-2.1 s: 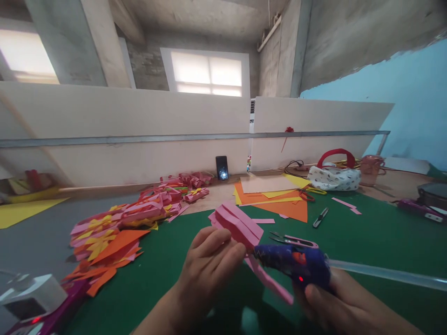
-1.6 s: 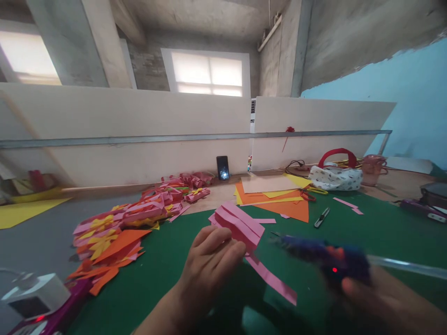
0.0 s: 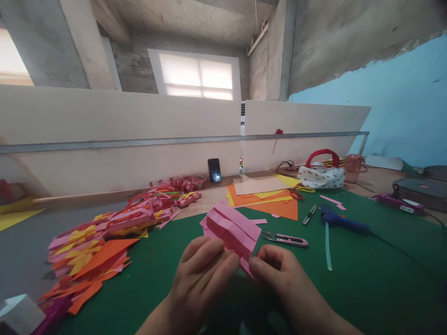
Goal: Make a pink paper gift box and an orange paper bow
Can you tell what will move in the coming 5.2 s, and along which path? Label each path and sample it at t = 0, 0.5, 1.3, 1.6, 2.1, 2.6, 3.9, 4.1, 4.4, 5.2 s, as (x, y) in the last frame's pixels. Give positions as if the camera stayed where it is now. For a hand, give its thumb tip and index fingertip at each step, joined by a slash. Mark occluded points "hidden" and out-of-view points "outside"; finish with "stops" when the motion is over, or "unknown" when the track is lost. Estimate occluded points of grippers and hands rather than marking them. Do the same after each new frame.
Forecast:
pink paper gift box with handle: (232, 231) (232, 232) (232, 233) (226, 232) (223, 231) (224, 233) (214, 226) (215, 227) (216, 227) (221, 229)
left hand: (234, 262)/(240, 260) (235, 268)/(243, 262) (239, 262)/(245, 266) (232, 251)/(238, 257) (232, 245)/(237, 252) (231, 243)/(237, 247) (211, 233)/(207, 211) (212, 232)/(207, 213) (209, 235)/(208, 214) (220, 232)/(220, 216)
right hand: (246, 259)/(258, 278) (244, 259)/(254, 272) (244, 261)/(252, 270) (254, 261)/(254, 262) (242, 243)/(238, 250) (235, 241)/(231, 248) (227, 235)/(229, 240) (225, 235)/(227, 244) (224, 233)/(220, 221) (230, 233)/(226, 231)

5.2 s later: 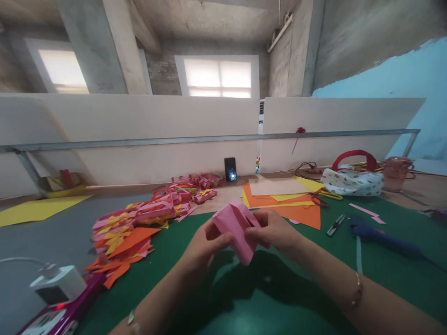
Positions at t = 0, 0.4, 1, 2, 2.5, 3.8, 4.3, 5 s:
pink paper gift box with handle: (236, 230) (229, 218) (239, 216) (238, 223) (236, 231) (231, 242) (229, 240) (230, 231)
left hand: (236, 234)/(235, 216) (217, 223)/(229, 211) (220, 226)/(223, 210) (228, 217)/(226, 215) (233, 222)/(231, 218) (230, 233)/(230, 228) (226, 232)/(233, 228) (226, 226)/(221, 219)
right hand: (245, 235)/(241, 232) (246, 230)/(248, 211) (253, 227)/(240, 210) (249, 227)/(239, 210) (249, 226)/(234, 219) (232, 245)/(227, 241) (232, 249)/(230, 246) (239, 229)/(238, 228)

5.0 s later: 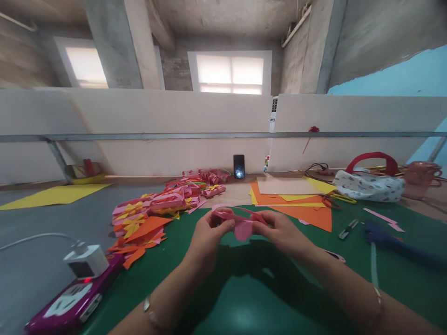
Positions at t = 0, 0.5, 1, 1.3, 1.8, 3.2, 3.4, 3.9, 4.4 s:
left hand: (237, 221)/(232, 213) (233, 217)/(229, 210) (238, 221)/(235, 212) (239, 224)/(236, 217) (242, 221)/(241, 220) (229, 209)/(226, 212) (236, 213)/(233, 217) (238, 220)/(232, 218) (241, 232)/(232, 223)
right hand: (250, 224)/(248, 223) (253, 216)/(249, 213) (254, 220)/(246, 217) (252, 222)/(247, 220) (248, 225)/(257, 234) (248, 225)/(251, 222) (249, 229)/(249, 228) (252, 226)/(252, 234) (251, 223)/(245, 221)

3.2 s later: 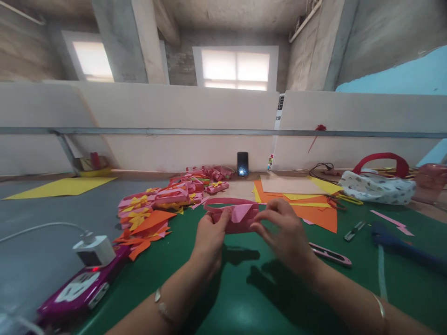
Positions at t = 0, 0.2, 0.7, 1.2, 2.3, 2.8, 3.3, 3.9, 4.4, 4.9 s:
pink paper gift box with handle: (237, 218) (239, 220) (242, 220) (241, 226) (245, 227) (245, 223) (246, 225) (245, 224) (246, 226) (242, 222)
left hand: (233, 206)/(229, 208) (239, 210)/(236, 213) (241, 217)/(235, 214) (244, 229)/(235, 220) (251, 222)/(241, 215) (242, 217)/(234, 211) (247, 221)/(240, 213) (248, 221)/(243, 217) (250, 219)/(245, 218) (244, 221)/(240, 215)
right hand: (251, 222)/(255, 219) (252, 226)/(252, 225) (255, 223)/(255, 231) (254, 220)/(249, 218) (255, 224)/(250, 221) (261, 206)/(260, 207) (257, 220)/(256, 220) (256, 219)/(258, 219) (253, 219)/(258, 219) (250, 233)/(247, 223)

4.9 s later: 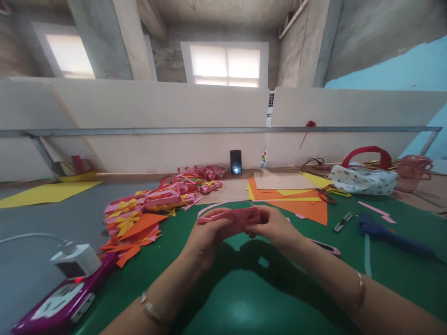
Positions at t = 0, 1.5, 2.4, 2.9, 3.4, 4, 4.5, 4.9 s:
pink paper gift box with handle: (235, 221) (235, 222) (241, 224) (244, 226) (244, 224) (241, 227) (241, 223) (245, 224)
left hand: (236, 220)/(232, 214) (242, 230)/(229, 211) (231, 218)/(230, 220) (238, 220)/(232, 226) (232, 213)/(225, 217) (233, 213)/(224, 218) (233, 216)/(225, 217) (234, 219)/(226, 223)
right hand: (243, 231)/(240, 221) (247, 224)/(244, 220) (250, 218)/(241, 218) (252, 220)/(240, 219) (253, 224)/(240, 217) (246, 228)/(238, 220) (248, 223)/(239, 221) (253, 222)/(244, 218)

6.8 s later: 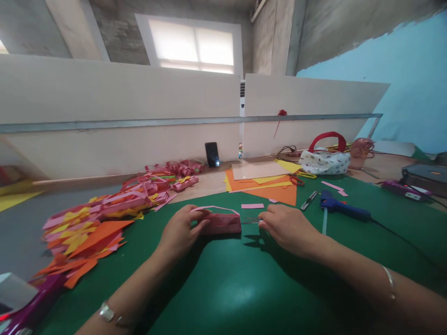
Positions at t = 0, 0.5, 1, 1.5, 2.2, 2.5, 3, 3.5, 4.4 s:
pink-handled thread snips: (259, 222) (253, 217) (248, 214) (246, 206) (239, 214) (240, 214) (258, 215) (276, 215) (276, 215)
left hand: (210, 218)/(214, 216) (211, 217)/(213, 215) (211, 217)/(213, 215) (211, 218)/(214, 215) (212, 221)/(216, 217) (212, 222)/(215, 220) (210, 223)/(216, 220) (213, 235)/(220, 214) (207, 233)/(220, 218)
right hand: (263, 222)/(263, 226) (256, 221)/(259, 221) (254, 217)/(258, 219) (248, 209)/(257, 208) (243, 218)/(252, 220) (246, 217)/(257, 221) (250, 219)/(239, 214) (228, 223)/(223, 218) (318, 193)/(309, 188)

